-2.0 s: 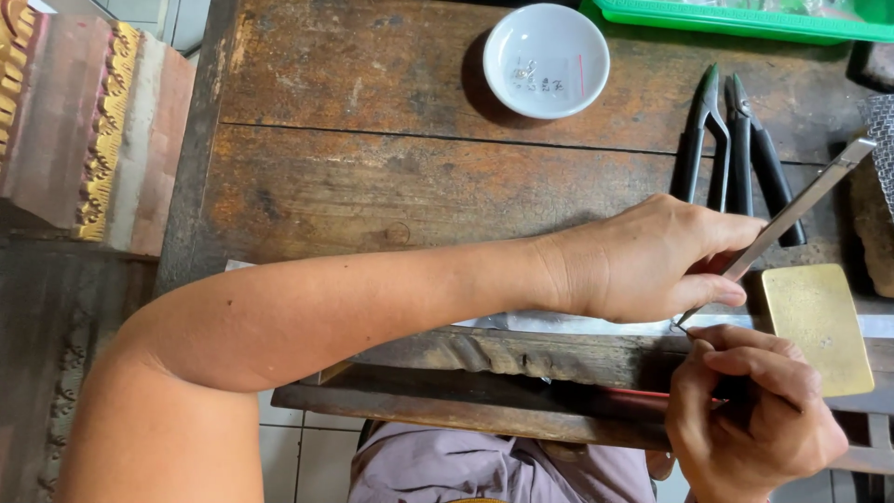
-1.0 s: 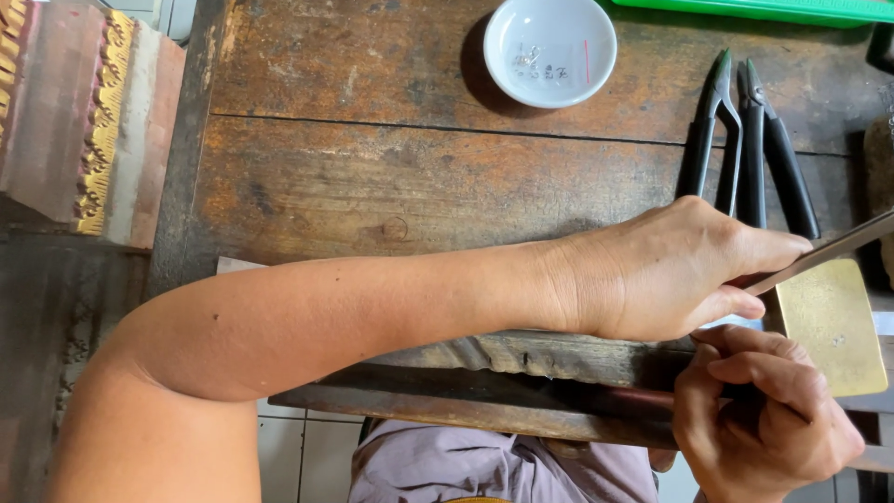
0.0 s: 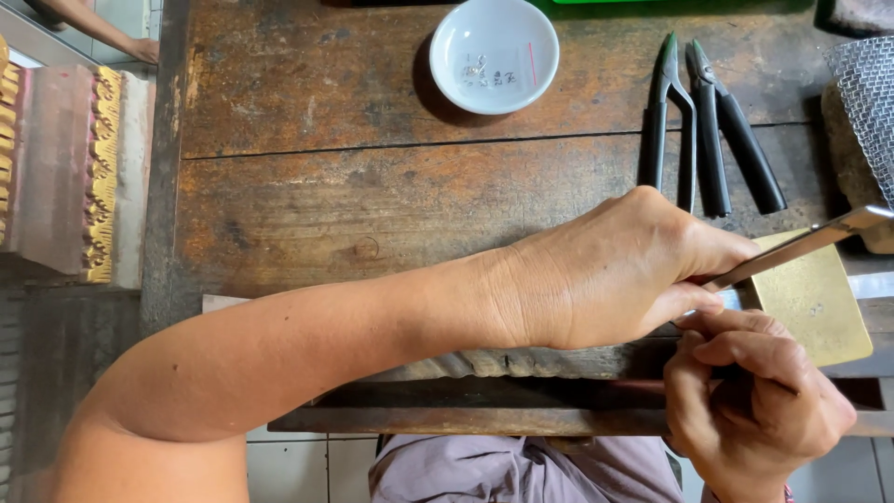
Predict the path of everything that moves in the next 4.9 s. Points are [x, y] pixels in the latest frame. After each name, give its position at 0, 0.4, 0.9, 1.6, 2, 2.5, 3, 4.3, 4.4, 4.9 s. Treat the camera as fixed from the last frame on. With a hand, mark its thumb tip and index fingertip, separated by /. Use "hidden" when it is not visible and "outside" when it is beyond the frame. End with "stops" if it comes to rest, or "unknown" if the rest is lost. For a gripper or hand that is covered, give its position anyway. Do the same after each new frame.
long metal tweezers: [785, 253] [789, 255] [779, 313] [787, 325] [791, 318] [798, 309] [721, 197] [715, 197] stops
left hand: [716, 310]/[759, 269] [721, 313]/[752, 274] [722, 326]/[757, 303] [715, 327]/[744, 306] [711, 325]/[751, 304] [736, 325]/[750, 308] [723, 273]/[690, 256] [726, 271]/[690, 257] [720, 273]/[690, 256] [719, 274]/[689, 257]
right hand: [690, 341]/[712, 344] [697, 332]/[722, 342] [708, 310]/[748, 298] [702, 310]/[748, 297] [708, 312]/[749, 301] [710, 331]/[764, 335] [738, 360]/[791, 394] [715, 337]/[758, 355] [709, 337]/[750, 360] [717, 337]/[753, 362]

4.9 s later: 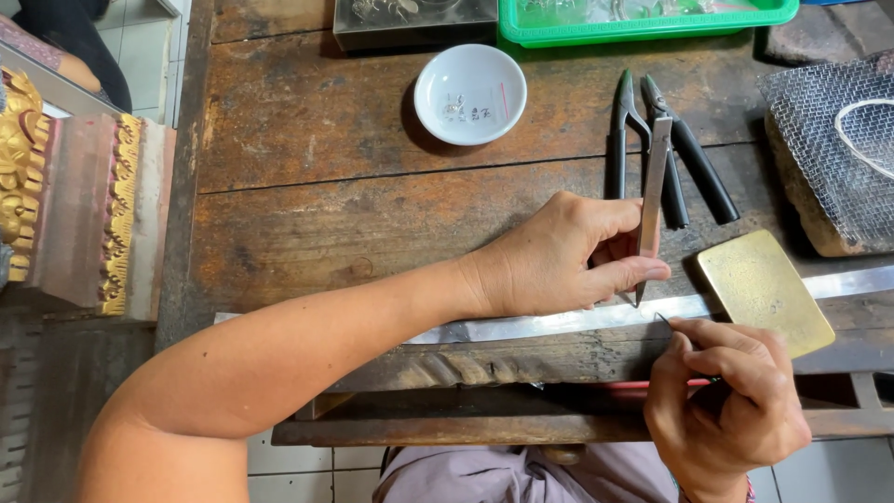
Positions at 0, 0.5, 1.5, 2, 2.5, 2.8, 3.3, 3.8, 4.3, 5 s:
long metal tweezers: [651, 210] [653, 211] [653, 211] [653, 211] [653, 211] [651, 206] [669, 225] [697, 218] [721, 226] [714, 227]
thin metal needle tool: [673, 330] [669, 332] [663, 332] [663, 332] [663, 332] [662, 331] [657, 332] [648, 327] stops
left hand: [664, 277]/[640, 264] [666, 279]/[639, 263] [667, 278]/[641, 262] [668, 279]/[641, 264] [667, 278]/[642, 264] [670, 273]/[648, 265] [676, 290]/[652, 275] [684, 285]/[664, 262] [683, 290]/[684, 260] [682, 293]/[682, 258]
right hand: [673, 337]/[703, 356] [669, 339]/[700, 358] [664, 337]/[697, 356] [664, 337]/[698, 356] [666, 336]/[697, 355] [664, 336]/[694, 354] [660, 340]/[693, 353] [654, 332]/[683, 350] [652, 332]/[675, 348] [651, 334]/[677, 354]

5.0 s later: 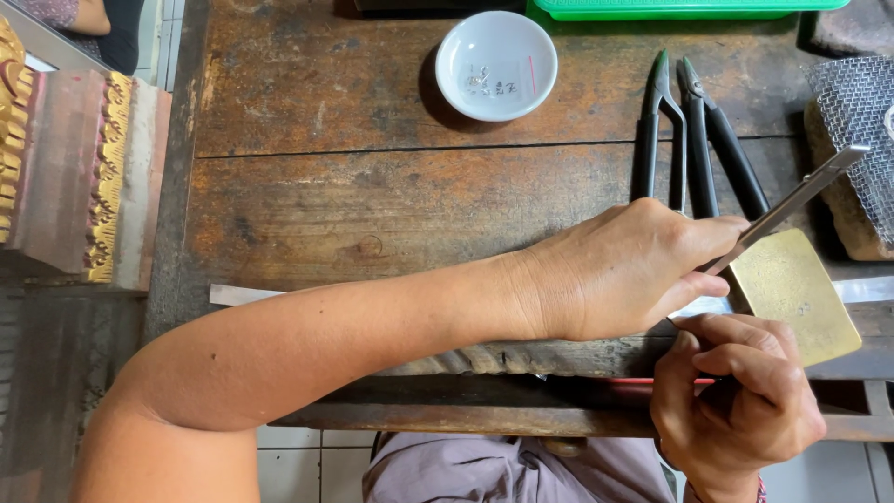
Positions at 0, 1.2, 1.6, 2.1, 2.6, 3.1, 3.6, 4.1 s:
long metal tweezers: [768, 225] [776, 293] [787, 315] [785, 309] [782, 298] [790, 294] [718, 227] [708, 210]
thin metal needle tool: [677, 327] hidden hidden hidden hidden hidden [720, 351] [712, 358]
left hand: [725, 294]/[728, 257] [726, 318]/[730, 290] [710, 310]/[734, 293] [726, 316]/[727, 297] [723, 319]/[750, 293] [731, 321]/[743, 291] [717, 293]/[683, 277] [719, 281]/[690, 263]
right hand: [682, 334]/[712, 357] [712, 318]/[768, 312] [708, 310]/[750, 293] [706, 311]/[756, 308] [715, 322]/[760, 325] [711, 333]/[752, 345] [720, 355]/[787, 377] [688, 342]/[734, 367]

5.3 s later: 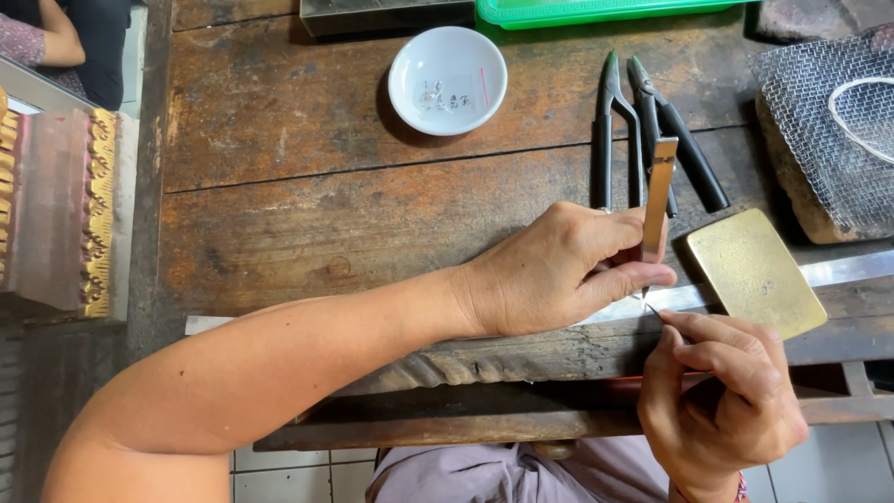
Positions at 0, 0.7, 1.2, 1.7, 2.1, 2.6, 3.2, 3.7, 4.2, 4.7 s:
long metal tweezers: [655, 217] [662, 228] [668, 230] [717, 208] [741, 235] [740, 242] [743, 243] [742, 253] [726, 300] [738, 303]
left hand: [669, 284]/[647, 263] [670, 293]/[644, 275] [675, 291]/[651, 272] [695, 278]/[691, 250] [698, 295]/[713, 255] [697, 299]/[711, 255] [694, 301]/[730, 246] [692, 305]/[728, 251] [685, 314]/[693, 286] [686, 311]/[695, 291]
right hand: [666, 327]/[695, 349] [669, 331]/[706, 347] [665, 331]/[695, 350] [666, 332]/[699, 352] [662, 329]/[690, 352] [657, 330]/[692, 348] [666, 334]/[693, 357] [672, 329]/[697, 353] [678, 314]/[722, 299] [682, 317]/[727, 299]

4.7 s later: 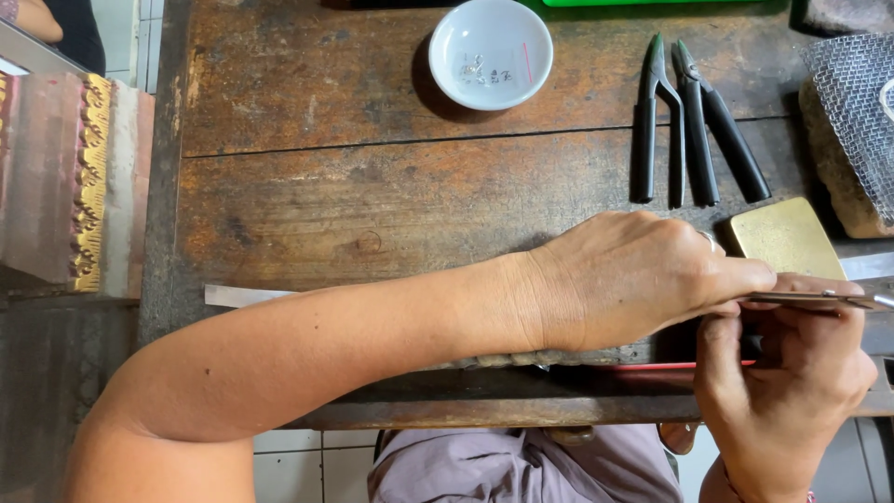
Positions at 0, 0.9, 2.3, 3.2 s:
long metal tweezers: [796, 298] [793, 285] [782, 270] [734, 179]
left hand: [738, 305]/[748, 284] [738, 308]/[756, 279] [740, 306]/[760, 268] [769, 246]/[735, 239]
right hand: [722, 311]/[772, 295] [717, 318]/[761, 329] [711, 327]/[747, 346] [806, 358]/[813, 362]

